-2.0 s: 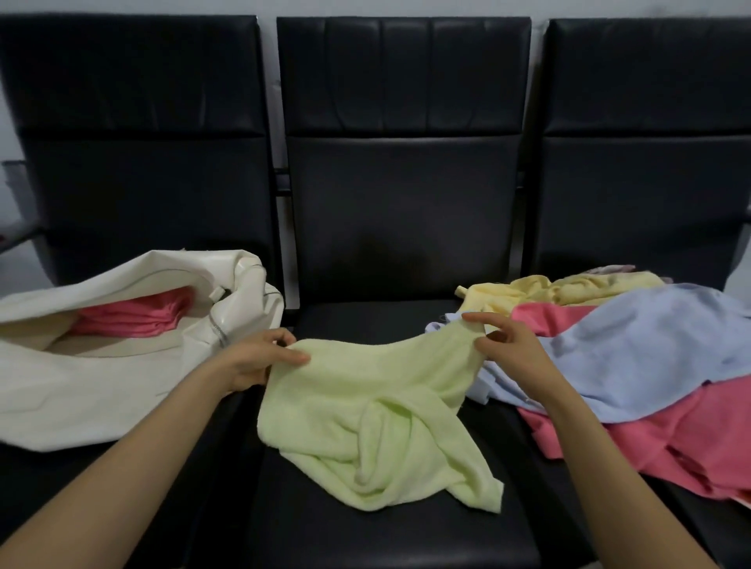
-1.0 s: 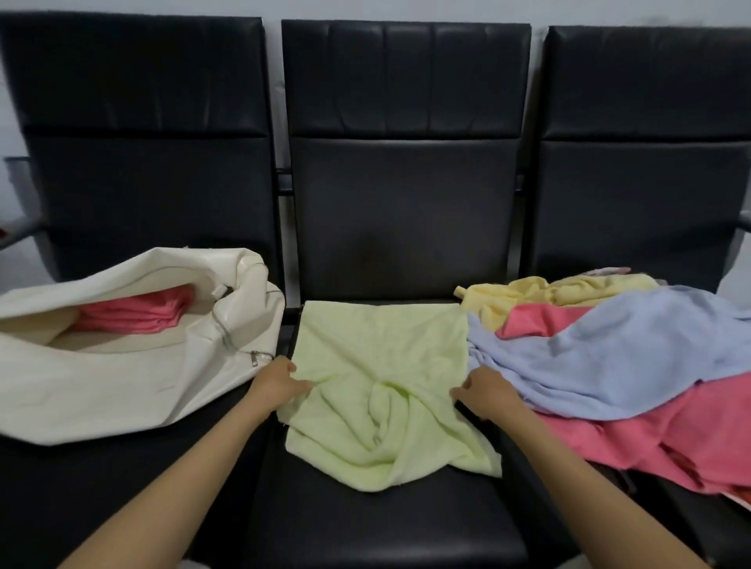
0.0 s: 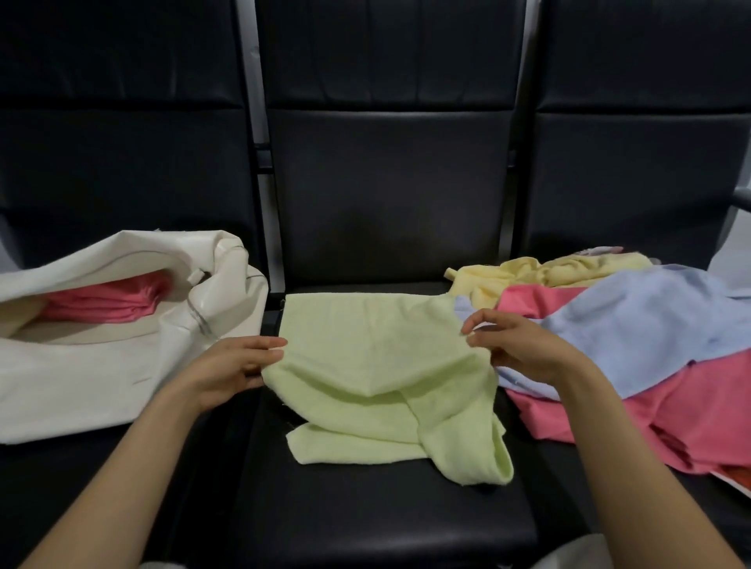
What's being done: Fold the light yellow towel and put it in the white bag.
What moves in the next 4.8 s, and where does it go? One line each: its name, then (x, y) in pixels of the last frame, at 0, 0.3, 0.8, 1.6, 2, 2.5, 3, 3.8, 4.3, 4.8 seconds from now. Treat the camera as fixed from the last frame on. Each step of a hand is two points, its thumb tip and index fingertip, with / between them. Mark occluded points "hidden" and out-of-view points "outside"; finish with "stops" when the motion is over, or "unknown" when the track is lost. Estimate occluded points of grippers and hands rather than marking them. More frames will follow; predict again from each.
light yellow-green towel: (387, 378) (394, 378) (390, 374) (391, 374) (392, 371) (390, 375) (386, 379) (391, 379) (384, 376) (385, 327)
left hand: (284, 357)/(291, 346) (280, 334)/(280, 314) (308, 389)/(274, 382) (287, 348)/(292, 329) (306, 368)/(293, 357) (290, 372)/(292, 379) (272, 356)/(259, 345) (297, 438)/(293, 418) (275, 426)/(269, 423) (232, 273)/(227, 275)
right hand: (465, 340)/(460, 339) (482, 307)/(484, 303) (483, 371)/(493, 365) (487, 326)/(483, 321) (483, 345)/(498, 327) (498, 359)/(497, 366) (498, 353)/(504, 342) (498, 401)/(493, 389) (485, 396)/(484, 389) (543, 264)/(535, 264)

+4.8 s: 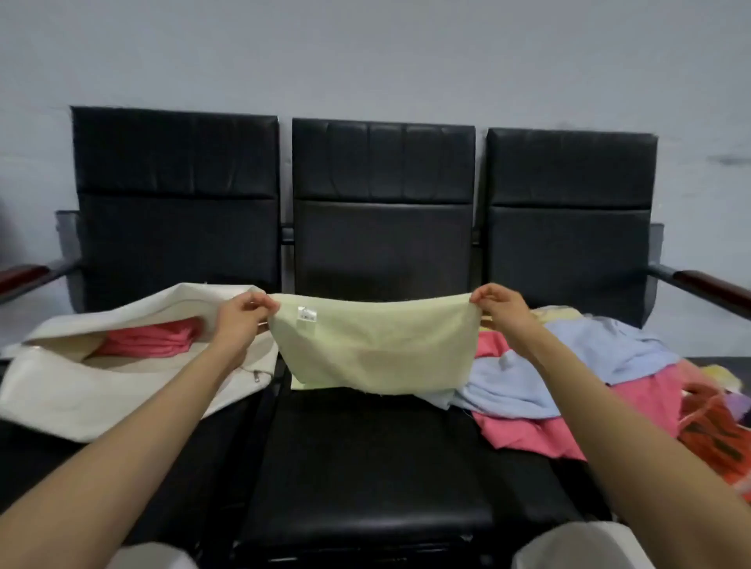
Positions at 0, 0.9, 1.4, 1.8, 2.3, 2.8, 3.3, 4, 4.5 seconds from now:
light yellow-green towel: (375, 344) (374, 443) (367, 431) (367, 440) (365, 433) (376, 324) (382, 294) (378, 283) (375, 428)
left hand: (275, 306)/(273, 305) (277, 359)/(280, 338) (283, 341)/(285, 332) (288, 366)/(292, 348) (289, 368)/(286, 361) (285, 233)/(279, 234) (255, 206)/(252, 210) (282, 239)/(290, 235) (293, 397)/(293, 401)
right hand: (481, 304)/(473, 302) (481, 331)/(467, 317) (443, 322)/(429, 313) (410, 349)/(407, 337) (420, 347)/(417, 346) (477, 220)/(476, 221) (520, 188)/(518, 189) (481, 237)/(469, 223) (461, 389)/(450, 388)

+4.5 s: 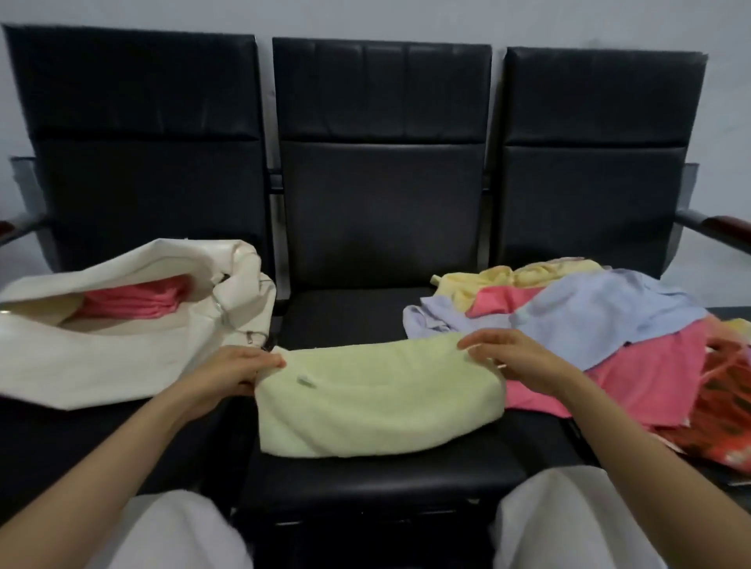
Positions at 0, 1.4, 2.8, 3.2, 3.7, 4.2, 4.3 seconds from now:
light yellow-green towel: (378, 395) (372, 392) (368, 380) (361, 379) (365, 391) (365, 388) (364, 377)
left hand: (287, 364)/(288, 368) (294, 384)/(277, 375) (368, 347)/(367, 333) (353, 376)/(340, 354) (330, 370)/(323, 353) (327, 384)/(309, 381) (324, 368)/(313, 360)
right hand: (471, 353)/(458, 351) (433, 353)/(428, 337) (413, 361)/(411, 352) (364, 372)/(368, 348) (390, 361)/(408, 346) (392, 366)/(404, 366) (391, 354)/(397, 353)

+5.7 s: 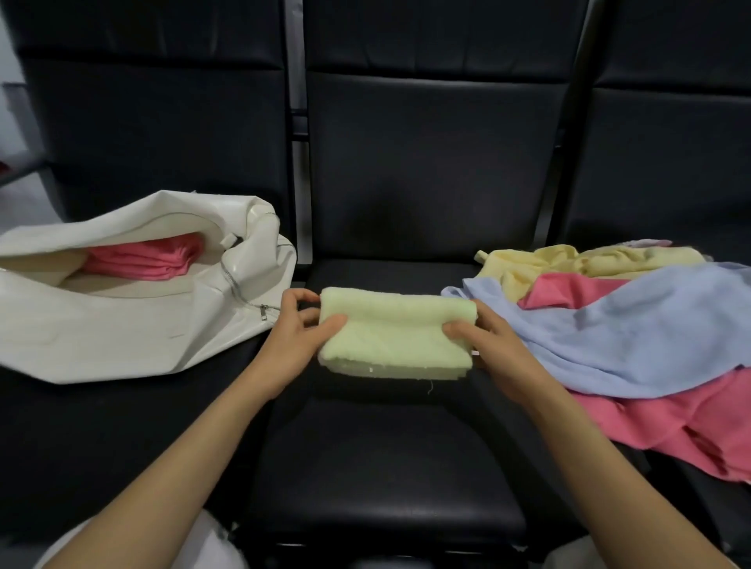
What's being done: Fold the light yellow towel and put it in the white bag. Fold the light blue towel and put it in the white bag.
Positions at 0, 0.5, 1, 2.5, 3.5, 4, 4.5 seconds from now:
light yellow-green towel: (397, 333) (389, 348) (250, 264) (115, 266) (128, 268) stops
light blue towel: (628, 334) (628, 334) (628, 334) (628, 334) (628, 334) (648, 329) (683, 313)
left hand: (342, 313)/(321, 298) (349, 350)/(354, 328) (208, 279)/(223, 256) (109, 290)/(110, 267) (495, 294)/(499, 260) (539, 346)/(537, 340) (494, 283)/(496, 285)
right hand: (443, 326)/(440, 311) (436, 348)/(432, 335) (293, 257)/(287, 242) (155, 280)/(153, 268) (574, 311)/(587, 276) (655, 347)/(656, 332) (617, 290)/(608, 287)

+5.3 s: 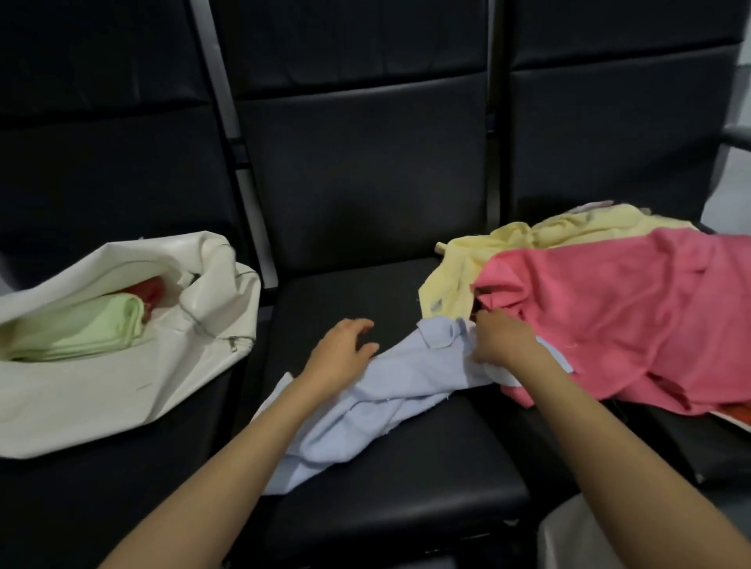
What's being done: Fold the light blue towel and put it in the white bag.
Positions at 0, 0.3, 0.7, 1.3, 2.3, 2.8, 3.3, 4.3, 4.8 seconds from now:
light blue towel: (387, 387) (412, 379) (369, 384) (352, 344) (359, 365) (366, 365) (359, 355) (357, 342) (365, 341)
left hand: (378, 343)/(375, 321) (439, 340)/(433, 337) (356, 306)/(355, 319) (234, 220)/(225, 224) (289, 330)/(280, 339) (273, 342)/(274, 329) (277, 364)/(269, 366) (268, 347)/(266, 343) (283, 381)/(262, 379)
right hand: (477, 340)/(482, 324) (481, 285)/(477, 291) (498, 354)/(490, 337) (449, 208)/(450, 209) (431, 304)/(440, 313) (465, 306)/(459, 296) (439, 343)/(456, 332) (459, 288)/(446, 290) (453, 327)/(470, 311)

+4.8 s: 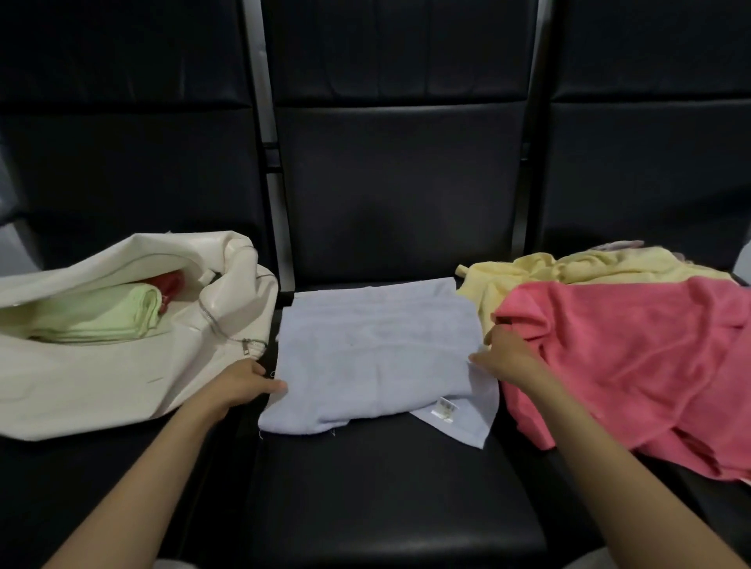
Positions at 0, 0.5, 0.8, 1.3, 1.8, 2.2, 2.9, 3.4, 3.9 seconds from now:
light blue towel: (378, 358) (376, 353) (384, 344) (384, 359) (385, 349) (375, 270) (391, 471) (382, 405) (377, 398)
left hand: (294, 392)/(272, 386) (288, 347)/(277, 353) (278, 341)/(267, 336) (317, 436)/(317, 415) (265, 362)/(264, 361) (174, 157)/(180, 121) (249, 362)/(247, 364) (263, 292)/(263, 295) (290, 321)/(292, 311)
right hand: (470, 355)/(490, 340) (467, 336)/(474, 342) (494, 317)/(496, 319) (498, 404)/(481, 391) (511, 325)/(499, 322) (627, 100)/(608, 69) (522, 317)/(526, 328) (459, 261)/(459, 266) (433, 301)/(430, 297)

